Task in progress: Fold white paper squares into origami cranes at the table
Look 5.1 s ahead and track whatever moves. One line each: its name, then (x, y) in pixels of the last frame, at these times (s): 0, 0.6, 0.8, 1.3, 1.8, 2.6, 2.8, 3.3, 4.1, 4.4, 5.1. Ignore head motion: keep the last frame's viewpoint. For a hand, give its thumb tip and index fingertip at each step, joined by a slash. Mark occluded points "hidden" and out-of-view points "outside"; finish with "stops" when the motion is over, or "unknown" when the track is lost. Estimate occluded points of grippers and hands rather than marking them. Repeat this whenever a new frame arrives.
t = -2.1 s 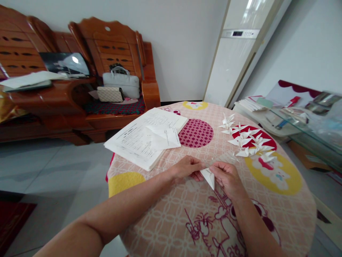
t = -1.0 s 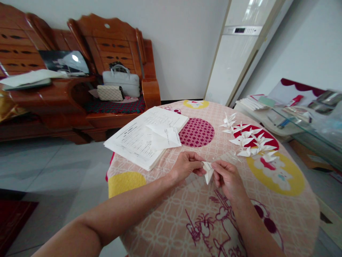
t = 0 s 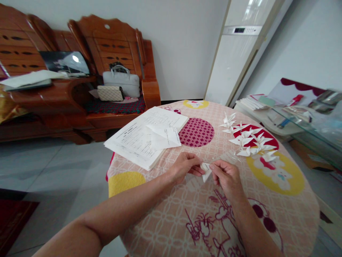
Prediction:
partly folded white origami paper: (206, 171) (207, 173) (207, 174) (208, 176) (205, 176) (207, 167) (205, 165) stops
left hand: (204, 160)/(201, 166) (207, 163)/(202, 167) (207, 164)/(202, 169) (208, 168)/(203, 170) (204, 168)/(202, 170) (207, 161)/(206, 162) (204, 159)/(204, 161) (201, 160)/(200, 164) (204, 159)/(201, 161) (204, 159)/(198, 164) (204, 166)/(202, 165)
right hand: (211, 165)/(214, 174) (211, 165)/(211, 172) (211, 166)/(213, 172) (210, 166)/(212, 173) (209, 167)/(212, 175) (215, 157)/(215, 171) (210, 161)/(209, 168) (205, 164)/(208, 152) (210, 162)/(208, 152) (207, 165)/(205, 155) (209, 165)/(206, 156)

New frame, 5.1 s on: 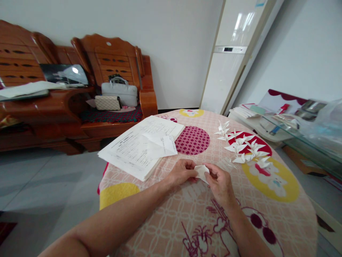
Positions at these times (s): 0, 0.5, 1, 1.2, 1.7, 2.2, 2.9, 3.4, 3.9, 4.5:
partly folded white origami paper: (201, 172) (201, 172) (198, 167) (198, 167) (198, 167) (200, 169) (204, 174) (203, 175) (201, 178) (204, 181)
left hand: (200, 175)/(198, 174) (202, 172)/(200, 169) (199, 166)/(196, 164) (198, 165)/(196, 163) (199, 166)/(196, 164) (199, 166)/(197, 166) (201, 170)/(198, 180) (209, 188)/(206, 162) (195, 175)/(200, 164) (205, 174)/(206, 165)
right hand: (205, 173)/(202, 165) (205, 172)/(200, 166) (208, 170)/(202, 164) (207, 170)/(202, 165) (205, 172)/(201, 166) (205, 173)/(200, 170) (204, 171)/(203, 175) (204, 170)/(206, 179) (201, 177)/(201, 180) (202, 179)/(201, 180)

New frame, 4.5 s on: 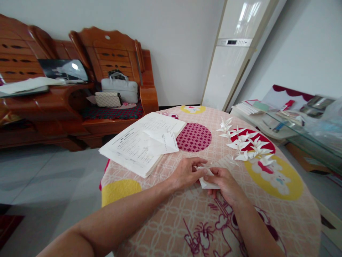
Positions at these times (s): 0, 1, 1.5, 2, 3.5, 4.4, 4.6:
partly folded white origami paper: (206, 178) (212, 182) (212, 183) (204, 181) (202, 179) stops
left hand: (207, 171)/(208, 162) (203, 194)/(205, 192) (205, 190)/(208, 186) (205, 176)/(205, 169) (196, 173)/(202, 171) (192, 173)/(198, 179) (192, 173)/(198, 181)
right hand: (204, 177)/(203, 177) (204, 179)/(202, 182) (205, 181)/(203, 183) (204, 174)/(202, 165) (207, 174)/(204, 173) stops

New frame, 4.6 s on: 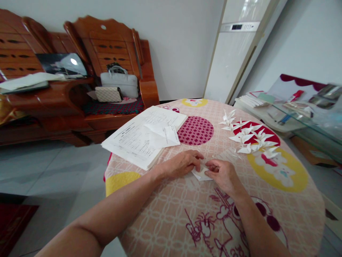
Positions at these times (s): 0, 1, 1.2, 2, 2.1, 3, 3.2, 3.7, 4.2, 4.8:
partly folded white origami paper: (202, 173) (203, 173) (205, 174) (204, 174) (203, 174) (203, 176) (201, 175) (199, 173) (196, 172) (195, 171)
left hand: (194, 166)/(199, 173) (198, 174)/(197, 175) (201, 177)/(198, 176) (197, 173)/(197, 175) (197, 173)/(197, 174) (198, 174)/(204, 173) (197, 174)/(203, 171) (191, 171)/(198, 171) (188, 165)/(190, 168) (189, 159)/(184, 166)
right hand: (206, 172)/(204, 166) (209, 172)/(208, 177) (210, 172)/(208, 176) (209, 171)/(209, 177) (207, 174)/(208, 177) (208, 176)/(206, 176) (206, 176)/(204, 176) (204, 175)/(205, 175) (202, 175)/(203, 175) (199, 174)/(200, 172)

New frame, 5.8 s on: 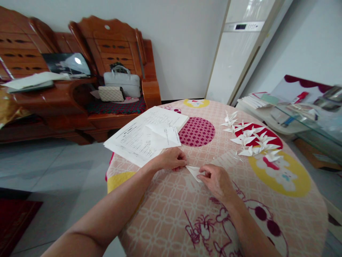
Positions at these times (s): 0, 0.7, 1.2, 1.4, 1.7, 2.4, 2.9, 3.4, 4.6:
partly folded white origami paper: (194, 172) (195, 173) (195, 173) (195, 172) (196, 172) (201, 176) (201, 174) (201, 174) (204, 170)
left hand: (185, 165)/(184, 168) (191, 168)/(187, 169) (189, 167)/(187, 170) (189, 167)/(187, 170) (187, 165)/(186, 170) (191, 174)/(197, 174) (189, 178)/(196, 175) (192, 178)/(198, 175) (200, 170)/(203, 171)
right hand: (200, 175)/(199, 173) (200, 175)/(199, 174) (200, 175)/(199, 174) (200, 175)/(199, 174) (201, 176)/(199, 173) (204, 176)/(203, 172) (205, 176)/(202, 174) (207, 175)/(203, 176) (210, 169)/(209, 178)

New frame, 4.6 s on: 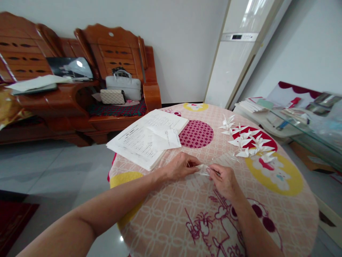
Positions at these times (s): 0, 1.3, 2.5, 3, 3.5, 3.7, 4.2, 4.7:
left hand: (199, 169)/(202, 171) (196, 168)/(198, 171) (198, 171)/(200, 174) (200, 171)/(206, 169) (201, 181)/(206, 170) (201, 180)/(206, 170) (199, 175)/(206, 171) (198, 176)/(205, 172)
right hand: (209, 169)/(208, 178) (209, 175)/(214, 182) (210, 172)/(210, 176) (216, 175)/(214, 176) (216, 178)/(215, 177) (217, 179)/(215, 178) (215, 177)/(216, 177) (210, 173)/(215, 181)

